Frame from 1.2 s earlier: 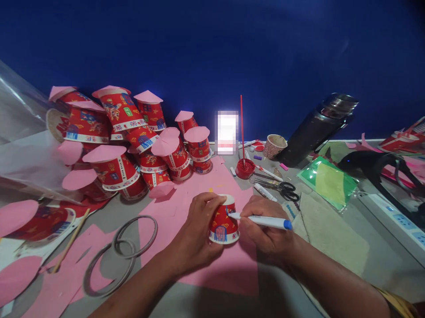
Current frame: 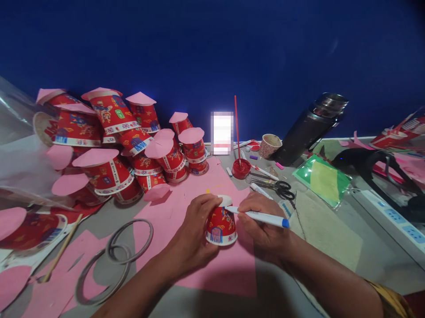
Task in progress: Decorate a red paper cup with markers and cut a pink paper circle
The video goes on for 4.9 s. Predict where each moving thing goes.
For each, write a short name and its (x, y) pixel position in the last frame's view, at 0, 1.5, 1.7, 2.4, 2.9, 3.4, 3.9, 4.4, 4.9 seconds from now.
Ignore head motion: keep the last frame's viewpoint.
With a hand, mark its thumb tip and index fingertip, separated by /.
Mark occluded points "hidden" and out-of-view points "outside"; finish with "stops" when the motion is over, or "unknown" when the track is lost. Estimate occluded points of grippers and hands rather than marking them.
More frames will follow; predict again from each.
white marker with blue end: (258, 216) (261, 213) (259, 215) (256, 228) (257, 231) (264, 225) (257, 229) (260, 227) (267, 216)
right hand: (241, 211)/(236, 217) (245, 208)/(242, 218) (243, 211)/(241, 219) (237, 223)/(234, 227) (239, 222)/(237, 230) (244, 218)/(242, 225) (239, 222)/(235, 227) (242, 218)/(239, 226) (247, 211)/(244, 218)

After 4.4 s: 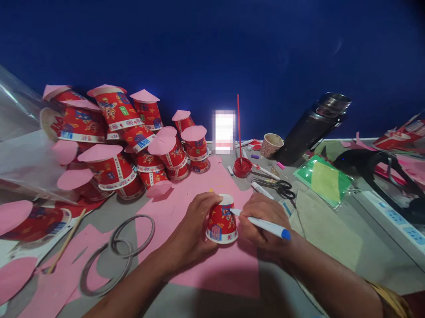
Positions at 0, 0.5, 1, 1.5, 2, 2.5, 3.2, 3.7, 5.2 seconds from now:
red patterned paper cup: (221, 220) (222, 220) (221, 220) (221, 221) (221, 220) (216, 205) (234, 207) (236, 242) (219, 214)
white marker with blue end: (261, 223) (268, 214) (261, 216) (260, 217) (262, 215) (257, 210) (265, 189) (255, 203) (263, 237)
left hand: (214, 234)/(224, 201) (211, 234)/(224, 200) (213, 235)/(225, 200) (213, 235)/(225, 201) (213, 235)/(224, 200) (226, 229)/(203, 188) (203, 215)/(200, 186) (223, 265)/(243, 211) (212, 233)/(218, 193)
right hand: (243, 215)/(240, 222) (248, 208)/(245, 215) (244, 210)/(241, 216) (243, 211)/(242, 220) (245, 211)/(243, 219) (236, 210)/(239, 197) (246, 192)/(245, 184) (240, 218)/(236, 207) (242, 228)/(240, 238)

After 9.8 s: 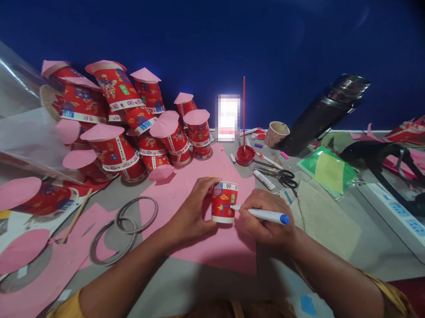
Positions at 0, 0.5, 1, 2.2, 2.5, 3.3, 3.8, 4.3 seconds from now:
white marker with blue end: (261, 214) (264, 213) (265, 213) (265, 220) (261, 227) (263, 224) stops
right hand: (243, 207)/(242, 217) (246, 206)/(245, 216) (248, 207)/(247, 215) (245, 214)/(244, 226) (239, 220)/(239, 230) (245, 215)/(245, 227) stops

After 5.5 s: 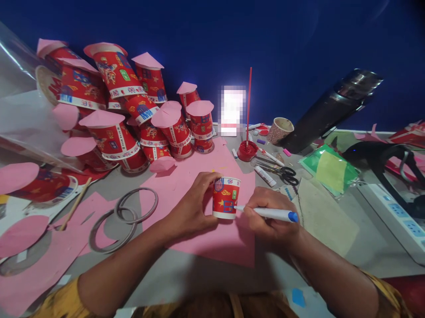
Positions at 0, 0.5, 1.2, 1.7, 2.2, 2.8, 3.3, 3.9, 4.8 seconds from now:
red patterned paper cup: (225, 197) (226, 198) (225, 199) (226, 198) (228, 198) (223, 195) (226, 176) (209, 184) (207, 180)
white marker with blue end: (267, 213) (267, 210) (262, 210) (260, 210) (283, 177) (263, 180) (270, 188) (244, 213) (264, 188)
left hand: (217, 215)/(225, 178) (218, 216)/(226, 179) (217, 216)/(227, 180) (218, 216)/(226, 180) (223, 220)/(224, 174) (215, 212)/(222, 172) (209, 172)/(213, 176) (217, 190)/(200, 166) (217, 191)/(198, 157)
right hand: (249, 205)/(248, 216) (249, 201)/(247, 211) (244, 204)/(245, 215) (244, 206)/(244, 217) (266, 173)/(261, 169) (248, 184)/(245, 174) (251, 183)/(252, 178) (234, 211)/(228, 202) (250, 187)/(243, 188)

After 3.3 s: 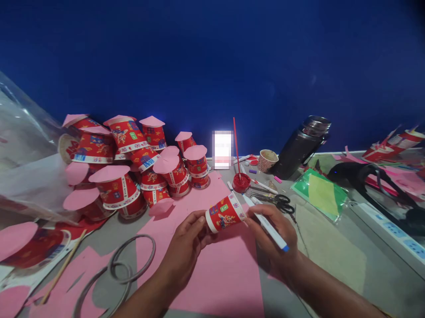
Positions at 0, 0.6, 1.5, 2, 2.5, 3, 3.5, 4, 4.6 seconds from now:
red patterned paper cup: (224, 214) (209, 225) (207, 220) (207, 218) (209, 217) (210, 215) (210, 216) (211, 219) (215, 223)
white marker with blue end: (266, 224) (245, 255) (261, 223) (236, 219) (230, 213) (236, 228) stops
white acrylic marker with red tip: (266, 187) (266, 187) (266, 187) (266, 187) (266, 187) (266, 187) (260, 184) (257, 198) (259, 229)
left hand: (208, 212)/(212, 215) (217, 231)/(199, 205) (217, 230)/(197, 197) (212, 235)/(197, 197) (213, 229)/(200, 197) (215, 225)/(200, 197) (218, 225)/(201, 197) (218, 230)/(202, 199) (213, 240)/(210, 202)
right hand: (249, 219)/(248, 214) (236, 254)/(228, 244) (248, 224)/(242, 225) (232, 242)/(227, 209) (227, 254)/(225, 223) (269, 189)/(268, 192) (262, 187)/(262, 187) (262, 202)/(252, 188) (245, 230)/(240, 226)

